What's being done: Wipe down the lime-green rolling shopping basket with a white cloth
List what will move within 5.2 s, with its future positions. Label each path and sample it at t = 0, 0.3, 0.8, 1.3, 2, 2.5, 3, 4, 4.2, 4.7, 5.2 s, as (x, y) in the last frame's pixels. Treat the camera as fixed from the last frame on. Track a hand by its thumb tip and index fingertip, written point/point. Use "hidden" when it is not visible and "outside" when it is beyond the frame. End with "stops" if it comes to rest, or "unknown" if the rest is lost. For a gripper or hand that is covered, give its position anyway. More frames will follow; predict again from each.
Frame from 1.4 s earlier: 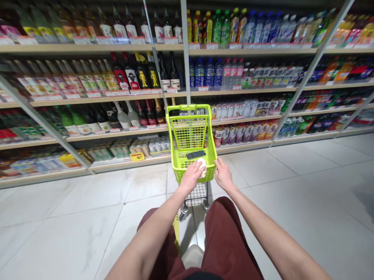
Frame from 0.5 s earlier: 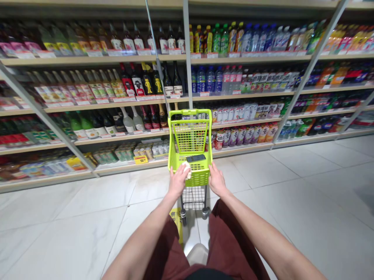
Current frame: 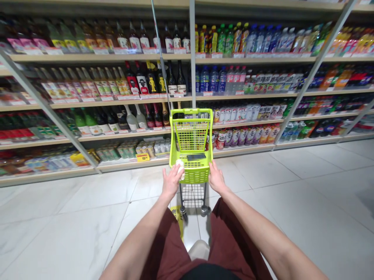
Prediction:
white cloth: (181, 168) (187, 182) (181, 182) (184, 182) (185, 172) (194, 174) (182, 174) (171, 176) (176, 182) (204, 166) (218, 164)
left hand: (176, 178)/(184, 171) (185, 190)/(192, 185) (183, 188)/(182, 179) (176, 182)/(184, 181) (179, 186)/(181, 187) (187, 188)/(188, 188) (182, 188)/(182, 187) (166, 183)/(166, 171) (166, 179)/(168, 166) (180, 174)/(180, 174) (194, 181)/(196, 179)
right hand: (212, 175)/(209, 163) (211, 175)/(208, 162) (187, 187)/(189, 176) (187, 185)/(181, 177) (189, 185)/(182, 184) (199, 187)/(192, 185) (188, 187)/(182, 185) (174, 187)/(171, 184) (178, 190)/(174, 188) (208, 176)/(201, 167) (222, 171)/(216, 163)

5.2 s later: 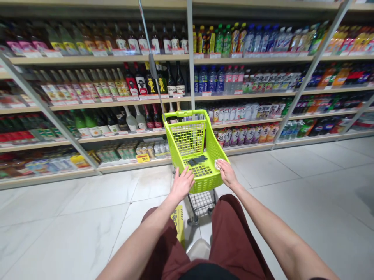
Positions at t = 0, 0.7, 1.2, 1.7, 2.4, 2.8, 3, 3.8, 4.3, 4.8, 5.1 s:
white cloth: (218, 164) (217, 164) (225, 160) (227, 160) (223, 166) (226, 163) (224, 167) (223, 165) (211, 157) (225, 159) (201, 156)
left hand: (194, 181)/(196, 179) (199, 179)/(202, 170) (201, 183)/(200, 174) (200, 183)/(199, 174) (198, 183)/(198, 176) (212, 183)/(207, 179) (216, 179)/(212, 173) (199, 168)/(198, 158) (185, 164)/(189, 153) (181, 165)/(184, 153) (180, 165)/(182, 152)
right hand: (222, 170)/(216, 163) (217, 174)/(211, 165) (227, 168)/(221, 161) (226, 167)/(221, 161) (226, 176)/(219, 166) (228, 171)/(221, 162) (228, 174)/(221, 166) (226, 177)/(220, 166) (214, 167)/(209, 157) (227, 165)/(222, 155) (205, 162)/(199, 154)

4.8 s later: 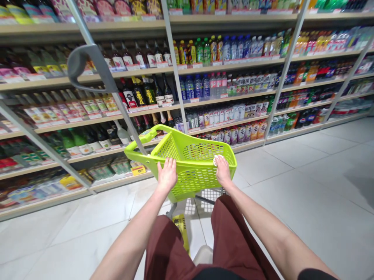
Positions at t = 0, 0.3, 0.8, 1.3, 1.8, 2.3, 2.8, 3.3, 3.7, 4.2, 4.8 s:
lime-green rolling shopping basket: (184, 164) (186, 165) (185, 164) (187, 160) (190, 156) (190, 157) (190, 156) (190, 155) (185, 151) (176, 150) (181, 156)
white cloth: (216, 160) (193, 160) (191, 160) (183, 156) (188, 157) (172, 158) (173, 158) (127, 97) (142, 139) (138, 110) (138, 127)
left hand: (174, 172)/(176, 159) (173, 172)/(174, 159) (172, 172)/(172, 159) (185, 168)/(185, 154) (188, 165)/(189, 154) (171, 163)/(176, 155) (170, 161)/(175, 154) (126, 108)/(131, 98) (142, 145)/(146, 136) (142, 140)/(130, 120) (141, 156)/(140, 145)
right hand: (219, 166)/(213, 157) (197, 166)/(191, 159) (195, 167)/(189, 158) (188, 167)/(183, 157) (187, 160)/(184, 155) (194, 166)/(189, 159) (196, 164)/(191, 157) (184, 154)/(178, 150) (159, 146)/(155, 140) (139, 118)/(140, 98) (142, 135)/(132, 133)

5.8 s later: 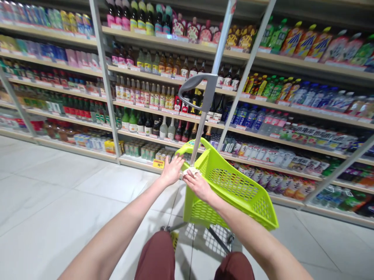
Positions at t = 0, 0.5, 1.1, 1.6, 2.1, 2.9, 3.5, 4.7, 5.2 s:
lime-green rolling shopping basket: (222, 189) (221, 189) (221, 188) (222, 188) (222, 189) (226, 197) (221, 190) (223, 191) (224, 191)
white cloth: (190, 172) (184, 186) (193, 185) (199, 192) (205, 202) (212, 203) (216, 195) (259, 224) (257, 244)
left hand: (177, 171)/(186, 161) (178, 171)/(186, 161) (179, 171)/(187, 161) (182, 174)/(190, 162) (195, 192)/(198, 179) (209, 219)/(208, 211) (200, 224)/(200, 214) (238, 240)/(242, 228) (256, 250)/(262, 246)
right hand: (189, 185)/(182, 181) (183, 197)/(178, 194) (190, 198)/(185, 195) (197, 204)/(192, 199) (210, 210)/(203, 202) (214, 211)/(209, 200) (218, 209)/(213, 202) (264, 235)/(257, 224) (257, 250)/(253, 235)

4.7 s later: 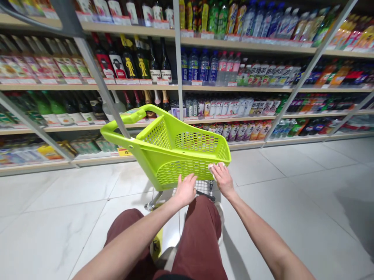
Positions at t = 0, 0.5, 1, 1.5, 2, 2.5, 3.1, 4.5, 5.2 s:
white cloth: (212, 168) (208, 185) (217, 166) (203, 168) (191, 168) (183, 163) (173, 170) (149, 149) (191, 157)
left hand: (193, 189)/(198, 177) (208, 190)/(215, 184) (199, 181)/(208, 171) (183, 181)/(193, 171) (173, 180)/(181, 169) (161, 181)/(169, 167) (152, 180)/(159, 166) (138, 159)/(141, 141) (153, 160)/(159, 145)
right hand: (218, 175)/(211, 169) (209, 190)/(204, 179) (213, 176)/(207, 171) (203, 177)/(197, 173) (191, 177)/(185, 173) (180, 175)/(173, 172) (170, 178)/(163, 176) (159, 151)/(153, 143) (193, 158)/(189, 152)

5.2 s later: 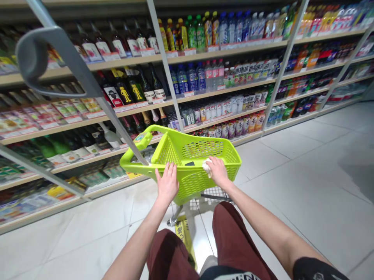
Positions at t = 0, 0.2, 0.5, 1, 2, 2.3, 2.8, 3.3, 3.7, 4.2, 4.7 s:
white cloth: (207, 167) (201, 168) (210, 164) (209, 165) (208, 167) (152, 142) (123, 147) (124, 149) (157, 184) (153, 186) (161, 171)
left hand: (176, 180)/(177, 165) (186, 179)/(187, 165) (188, 180)/(189, 165) (187, 179)/(187, 165) (177, 180)/(176, 165) (145, 173)/(138, 158) (125, 178)/(116, 161) (127, 186)/(120, 168) (141, 203)/(138, 184) (136, 195)/(131, 178) (141, 173)/(139, 162)
right hand: (209, 168)/(204, 163) (204, 171)/(201, 163) (212, 171)/(207, 164) (214, 170)/(209, 161) (212, 169)/(206, 162) (159, 151)/(149, 141) (127, 163)/(115, 162) (126, 165)/(114, 164) (160, 197)/(155, 197) (152, 197)/(148, 197) (171, 173)/(163, 166)

